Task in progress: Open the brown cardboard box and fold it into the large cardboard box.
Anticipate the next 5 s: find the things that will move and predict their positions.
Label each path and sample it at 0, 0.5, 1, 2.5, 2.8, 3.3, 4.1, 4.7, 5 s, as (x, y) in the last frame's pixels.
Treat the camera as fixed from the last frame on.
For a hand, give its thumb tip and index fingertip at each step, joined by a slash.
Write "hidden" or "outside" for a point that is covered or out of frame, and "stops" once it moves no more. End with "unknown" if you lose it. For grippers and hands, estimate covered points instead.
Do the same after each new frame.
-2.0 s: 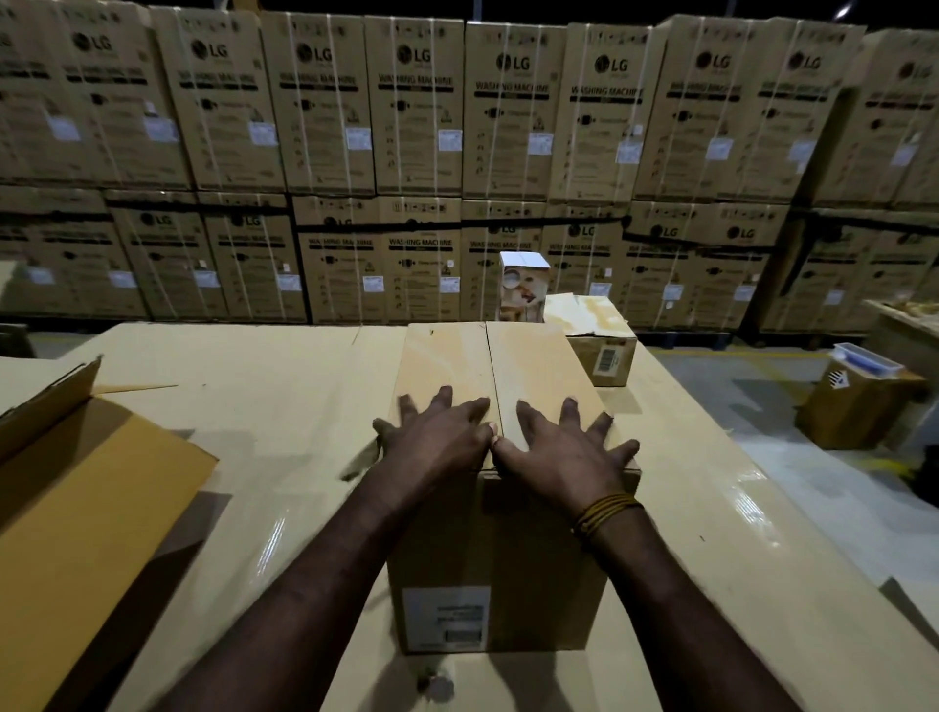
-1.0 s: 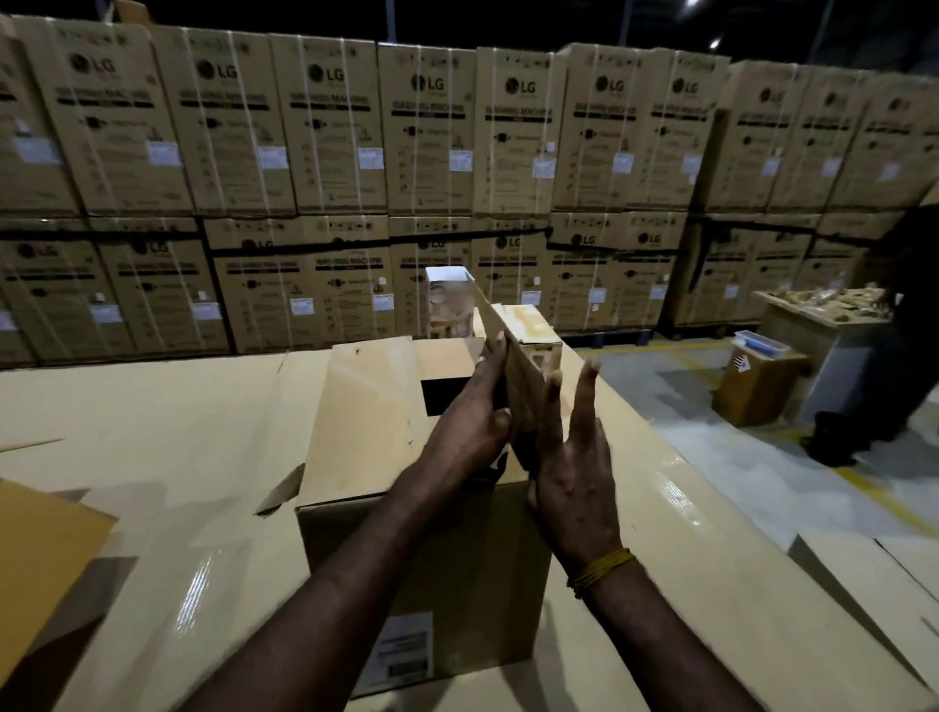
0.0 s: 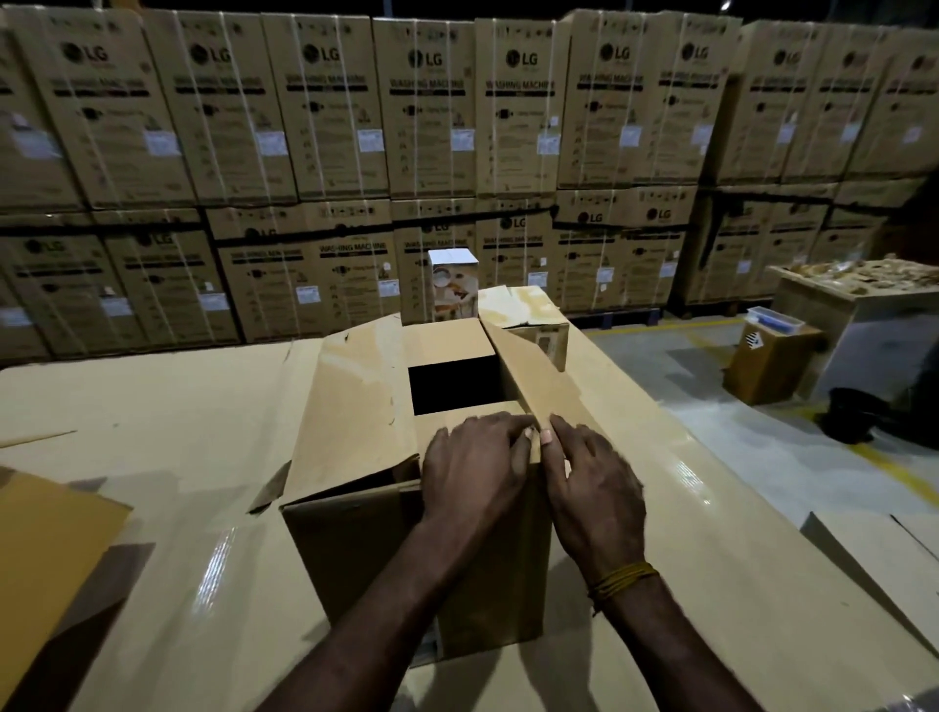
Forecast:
brown cardboard box with barcode label: (423, 477) (427, 472) (416, 478) (431, 449) (429, 458) (430, 464) (422, 480) (395, 534) (408, 550)
left hand: (532, 425)/(532, 403) (447, 440)/(427, 388) (391, 469)/(352, 426) (397, 365)/(377, 307) (396, 357)/(377, 307) (397, 369)/(376, 325) (393, 418)/(377, 383) (350, 421)/(328, 363) (391, 529)/(397, 484)
right hand: (550, 434)/(555, 417) (472, 446)/(471, 419) (437, 446)/(434, 412) (428, 354)/(432, 295) (430, 357)/(433, 306) (425, 373)/(430, 319) (404, 403)/(426, 398) (408, 402)/(435, 364) (461, 543)/(461, 512)

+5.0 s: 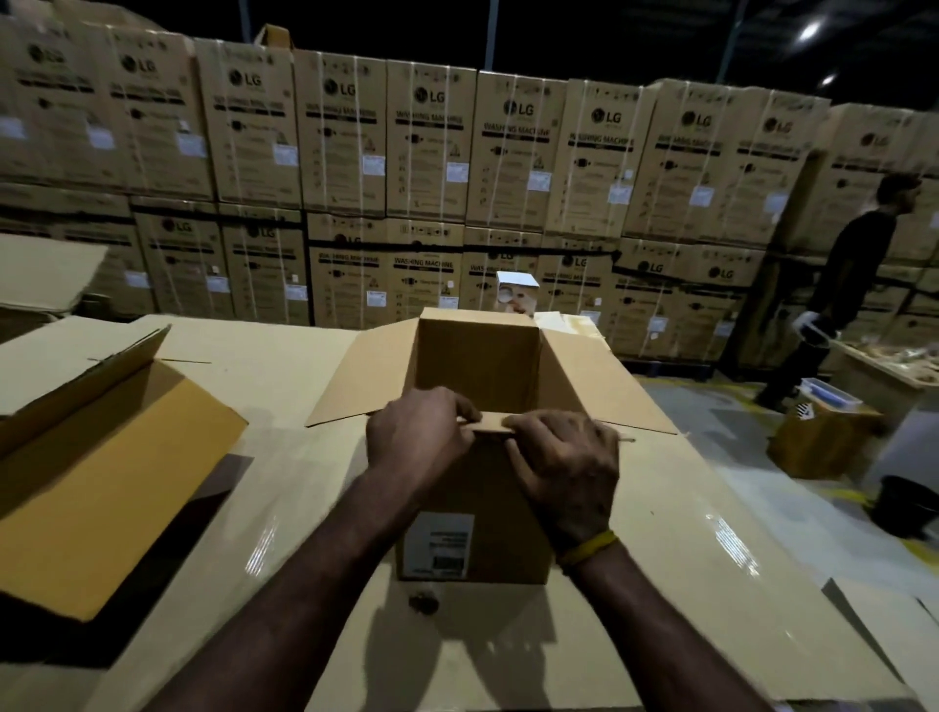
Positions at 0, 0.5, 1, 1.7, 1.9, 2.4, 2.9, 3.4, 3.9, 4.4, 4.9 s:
brown cardboard box with barcode label: (477, 433) (491, 442) (477, 434) (476, 412) (479, 421) (511, 448) (513, 463) (480, 439) (476, 424) (450, 435) (296, 541)
left hand: (469, 417)/(475, 395) (486, 493)/(472, 435) (453, 455)/(452, 404) (473, 396)/(471, 396) (502, 399)/(491, 389) (549, 426)/(527, 382) (483, 437)/(474, 409) (415, 411)/(409, 374) (409, 403)/(410, 371) (393, 439)/(381, 404) (231, 515)/(217, 458)
right hand: (512, 432)/(513, 417) (496, 487)/(507, 441) (478, 471)/(504, 397) (433, 467)/(487, 392) (447, 478)/(511, 395) (499, 483)/(532, 424) (477, 496)/(515, 438) (435, 493)/(483, 446) (492, 463)/(552, 425) (491, 491)/(546, 466) (370, 619)/(446, 602)

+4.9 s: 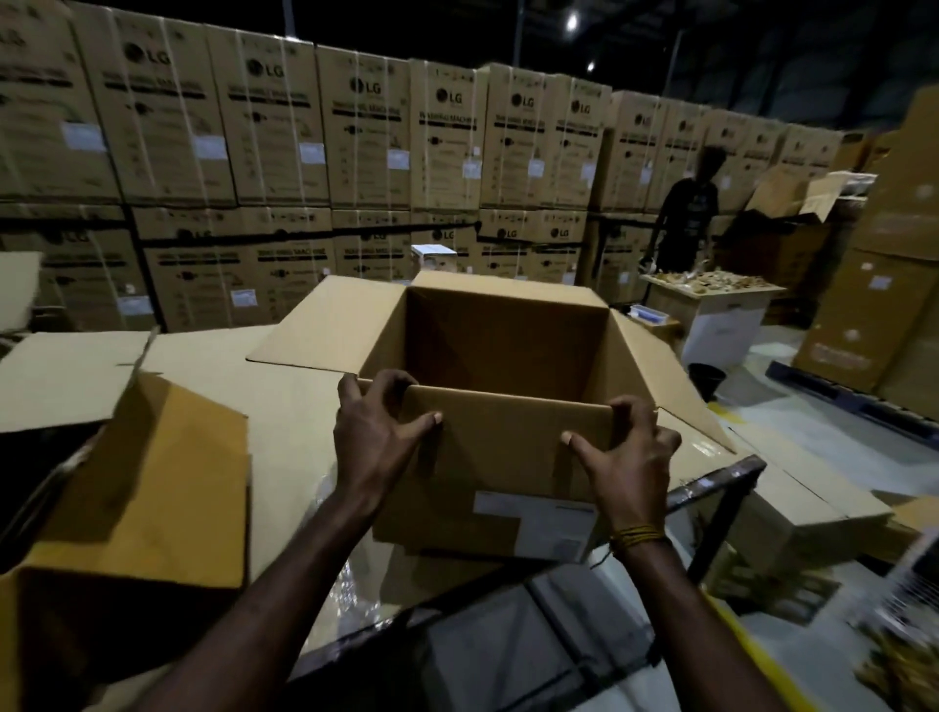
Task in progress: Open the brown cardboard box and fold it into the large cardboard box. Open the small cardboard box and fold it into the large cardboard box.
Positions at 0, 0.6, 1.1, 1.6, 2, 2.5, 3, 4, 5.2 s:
brown cardboard box with barcode label: (499, 411) (296, 192) outside outside outside outside outside outside hidden
left hand: (438, 413)/(409, 379) (16, 303)/outside unknown
right hand: (564, 437)/(612, 405) (378, 359)/(488, 293) outside outside outside outside outside (432, 567)/(455, 520) (540, 410)/(546, 387)

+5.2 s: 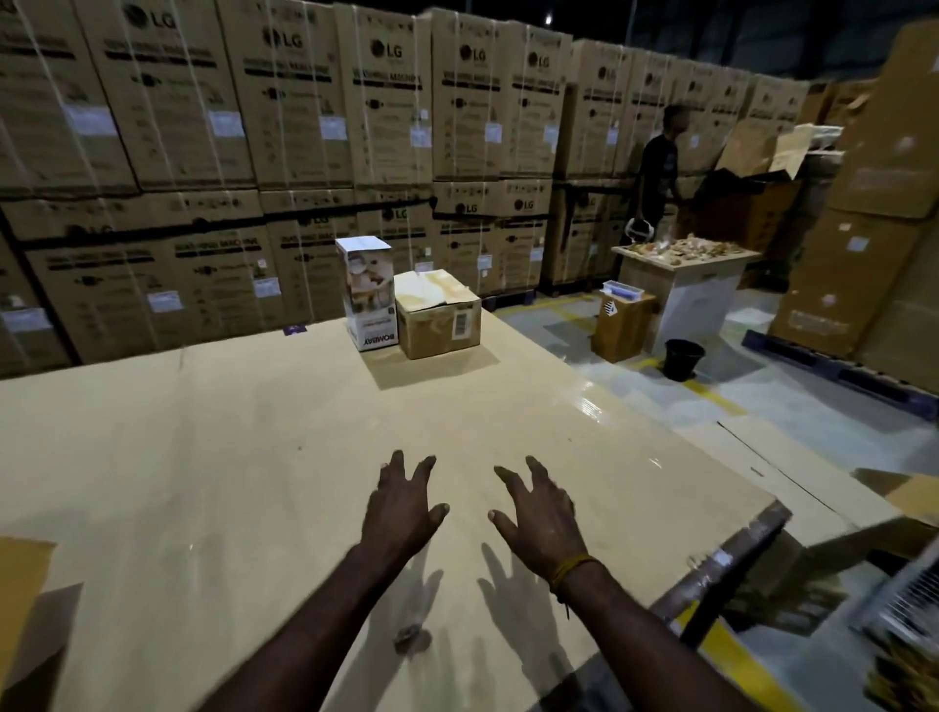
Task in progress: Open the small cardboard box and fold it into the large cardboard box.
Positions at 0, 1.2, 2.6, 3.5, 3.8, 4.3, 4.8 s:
small cardboard box with white top: (436, 314) (441, 303) (481, 438) (467, 481) (472, 462) (476, 443) (479, 443)
left hand: (445, 495)/(429, 445) (445, 325)/(441, 300) (530, 508)/(494, 469) (486, 513)/(469, 490) (503, 485)/(496, 470) (512, 449)/(484, 422) (514, 456)/(480, 407)
right hand: (494, 501)/(502, 459) (462, 319)/(463, 295) (533, 463)/(531, 438) (540, 526)/(542, 446) (562, 482)/(542, 417) (526, 458)/(501, 404) (527, 458)/(496, 389)

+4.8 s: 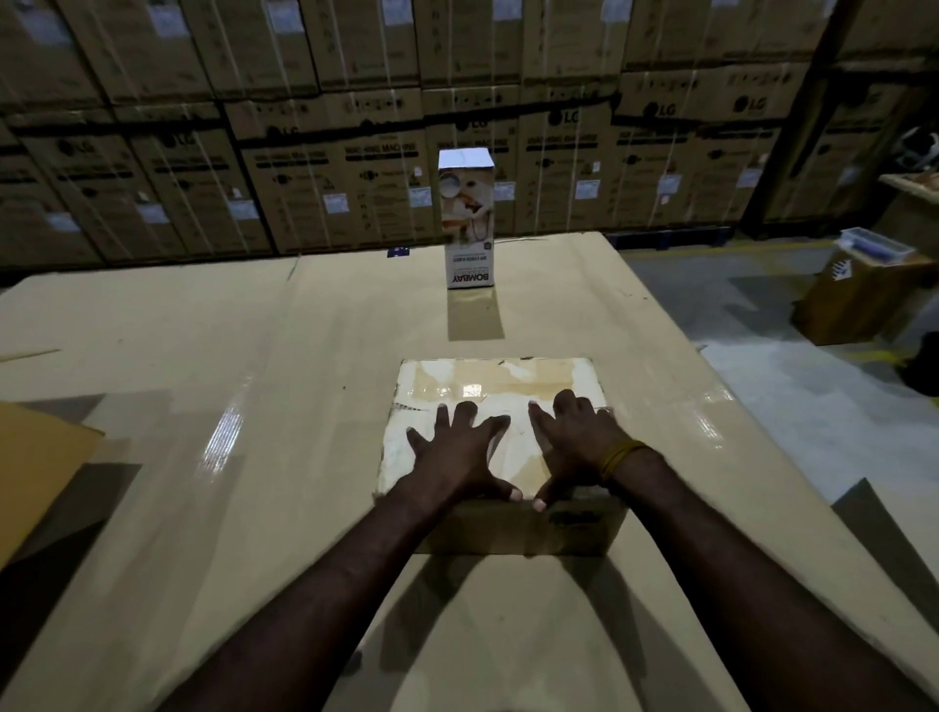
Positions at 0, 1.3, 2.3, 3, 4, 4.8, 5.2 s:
small cardboard box with white top: (502, 452) (485, 490) (504, 474) (499, 443) (498, 441) (487, 434) (506, 440)
left hand: (518, 498)/(502, 414) (477, 572)/(489, 558) (484, 478)/(486, 450) (495, 399)/(480, 336) (495, 423)/(484, 357) (576, 392)/(582, 349) (588, 455)/(622, 411)
right hand: (538, 506)/(535, 394) (577, 575)/(557, 535) (552, 475)/(549, 442) (520, 417)/(548, 351) (501, 445)/(529, 367) (596, 464)/(596, 392) (611, 476)/(669, 426)

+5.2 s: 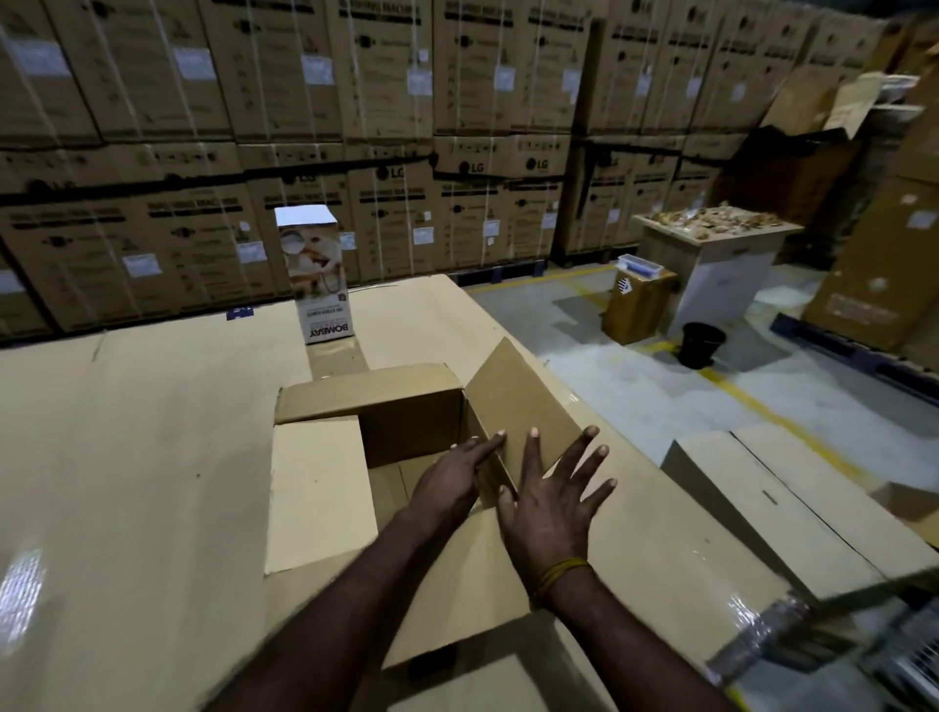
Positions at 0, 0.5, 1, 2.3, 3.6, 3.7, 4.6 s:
small cardboard box with white top: (403, 484) (397, 485) (399, 488) (401, 495) (327, 599) (256, 666) hidden
left hand: (481, 477)/(500, 430) (461, 487)/(453, 443) (376, 519)/(364, 456) (347, 581)/(340, 529) outside outside unknown
right hand: (504, 490)/(540, 434) (504, 487)/(528, 459) (432, 515)/(434, 485) (362, 612)/(359, 539) (400, 685)/(397, 631) outside/(350, 681) unknown

